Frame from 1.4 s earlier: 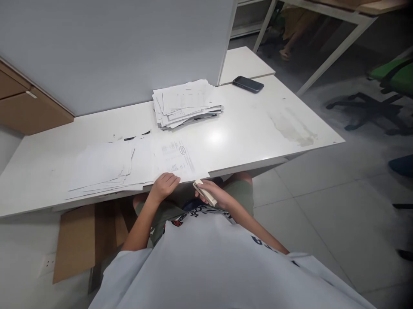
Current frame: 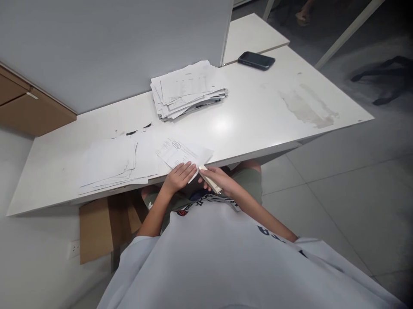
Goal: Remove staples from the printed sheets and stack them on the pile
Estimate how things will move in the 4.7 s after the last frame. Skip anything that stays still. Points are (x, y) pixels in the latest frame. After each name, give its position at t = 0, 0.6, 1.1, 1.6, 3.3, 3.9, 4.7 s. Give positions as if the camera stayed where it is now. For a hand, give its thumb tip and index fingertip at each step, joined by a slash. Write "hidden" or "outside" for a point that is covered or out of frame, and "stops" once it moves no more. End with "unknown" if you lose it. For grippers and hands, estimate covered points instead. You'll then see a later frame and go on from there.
cream stapler: (210, 181) (213, 180) (214, 171) (237, 191) (213, 190) (208, 192) (201, 184)
printed sheet with oval stamp: (184, 156) (189, 156) (175, 108) (188, 78) (187, 82) stops
left hand: (189, 176)/(198, 171) (193, 179)/(202, 174) (160, 122)/(163, 109) (200, 91)/(195, 83) unknown
right hand: (196, 170)/(199, 175) (203, 168)/(204, 176) (209, 156)/(204, 166) (232, 175)/(227, 187) (212, 184)/(206, 189) (198, 185)/(199, 189) (194, 177)/(192, 179)

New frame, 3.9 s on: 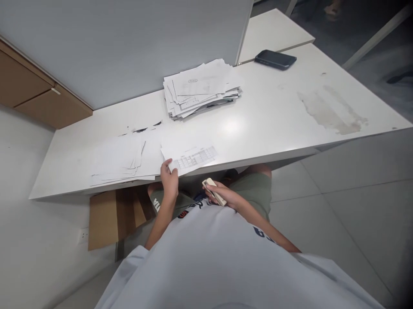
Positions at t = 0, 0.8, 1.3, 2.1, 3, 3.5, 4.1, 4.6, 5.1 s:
cream stapler: (214, 192) (207, 184) (211, 181) (237, 161) (270, 82) (284, 50) (261, 57) (301, 76) (244, 181)
printed sheet with table: (188, 150) (194, 155) (200, 158) (221, 115) (191, 83) stops
printed sheet with text columns: hidden hidden hidden hidden hidden (121, 149) (118, 148) (157, 158) (200, 170)
left hand: (175, 169)/(171, 159) (182, 177)/(175, 161) (184, 180)/(182, 162) (195, 125)/(199, 123) (152, 156)/(144, 151) (131, 160)/(122, 150) (129, 165)/(126, 154) unknown
right hand: (205, 185)/(205, 188) (201, 176)/(198, 178) (205, 172)/(205, 181) (238, 154)/(232, 153) unknown

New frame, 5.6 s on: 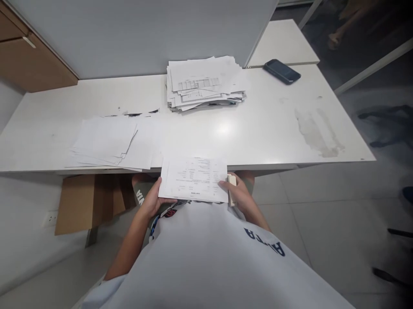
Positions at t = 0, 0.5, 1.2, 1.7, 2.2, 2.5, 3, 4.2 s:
cream stapler: (232, 189) (229, 188) (228, 192) (212, 182) (215, 186) (220, 180) (251, 189) (225, 183)
printed sheet with text columns: (194, 179) (194, 175) (211, 153) (212, 147) (230, 150) (235, 142) (247, 15) (198, 75)
left hand: (167, 181)/(174, 181) (175, 178)/(172, 177) (195, 165)/(196, 161) (201, 163)/(203, 164) (199, 167)/(204, 168) (199, 151)/(202, 150) (197, 53)/(196, 57) (119, 157)/(117, 154)
right hand: (219, 183)/(222, 177) (217, 181)/(218, 176) (233, 183)/(224, 180) (213, 170)/(207, 174) (218, 176)/(209, 182) (224, 171)/(212, 181) (265, 181)/(247, 173) (228, 174)/(222, 171)

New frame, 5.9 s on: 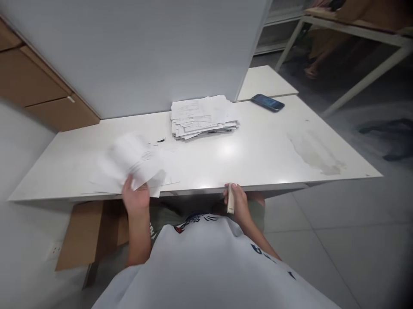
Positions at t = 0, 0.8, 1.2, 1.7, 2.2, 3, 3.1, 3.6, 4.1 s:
cream stapler: (230, 198) (187, 180) (181, 179) (197, 188) (220, 203) (257, 200) (257, 199) (263, 204) (248, 213)
printed sheet with stamp and table: (134, 160) (161, 166) (158, 173) (174, 168) (187, 165) (217, 172) (217, 171) (223, 170) (223, 176)
left hand: (139, 173)/(139, 167) (161, 190)/(162, 183) (165, 195)/(172, 190) (177, 187)/(179, 188) (193, 188)/(201, 182) (187, 190)/(197, 191) (189, 187)/(204, 184) (207, 191)/(223, 184) (211, 192)/(221, 187)
right hand: (233, 183)/(226, 186) (182, 187)/(184, 169) (173, 186)/(178, 177) (184, 183)/(182, 179) (211, 194)/(209, 183) (257, 190)/(250, 188) (259, 189)/(251, 187) (267, 195)/(255, 192) (249, 202)/(240, 199)

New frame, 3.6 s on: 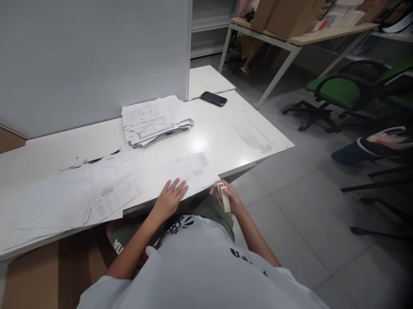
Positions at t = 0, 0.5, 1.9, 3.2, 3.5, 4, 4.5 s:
cream stapler: (224, 197) (215, 210) (214, 204) (201, 207) stops
left hand: (176, 198)/(190, 188) (180, 198)/(188, 191) (181, 202)/(183, 195) (172, 199)/(188, 193) (172, 199)/(189, 194) (174, 202)/(186, 196) (175, 201)/(186, 199)
right hand: (225, 189)/(217, 188) (213, 199)/(207, 197) (211, 188)/(211, 189) (197, 192)/(196, 194) (199, 195)/(195, 197) (195, 196)/(190, 198) (198, 193)/(188, 202)

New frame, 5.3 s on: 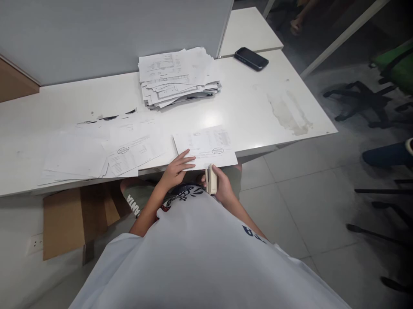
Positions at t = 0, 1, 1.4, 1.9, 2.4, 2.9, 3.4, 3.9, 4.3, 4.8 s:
cream stapler: (211, 179) (225, 169) (238, 186) (236, 178) (232, 179) (229, 187) (192, 180) (193, 183) (185, 185) (212, 178)
printed sheet with stamp and table: (205, 148) (147, 58) (138, 40) (168, 67) outside (170, 66) stops
printed sheet with stamp and table: (129, 154) (129, 154) (129, 154) (129, 154) (129, 154) (129, 154) (133, 162) (140, 162) (133, 162) (160, 157)
left hand: (187, 167)/(196, 168) (136, 82)/(136, 61) (110, 56)/(100, 46) (161, 72)/(166, 68) outside (144, 79)/(143, 62) (159, 182)/(164, 167) (168, 183)/(168, 159) (154, 174)/(165, 166) (155, 165)/(165, 157)
right hand: (212, 164)/(204, 171) (230, 157)/(221, 154) (244, 174)/(238, 172) (243, 166)/(236, 165) (238, 166)/(232, 166) (231, 175)/(229, 175) (182, 176)/(182, 172) (185, 177)/(179, 169) (174, 176)/(170, 168) (207, 169)/(201, 157)

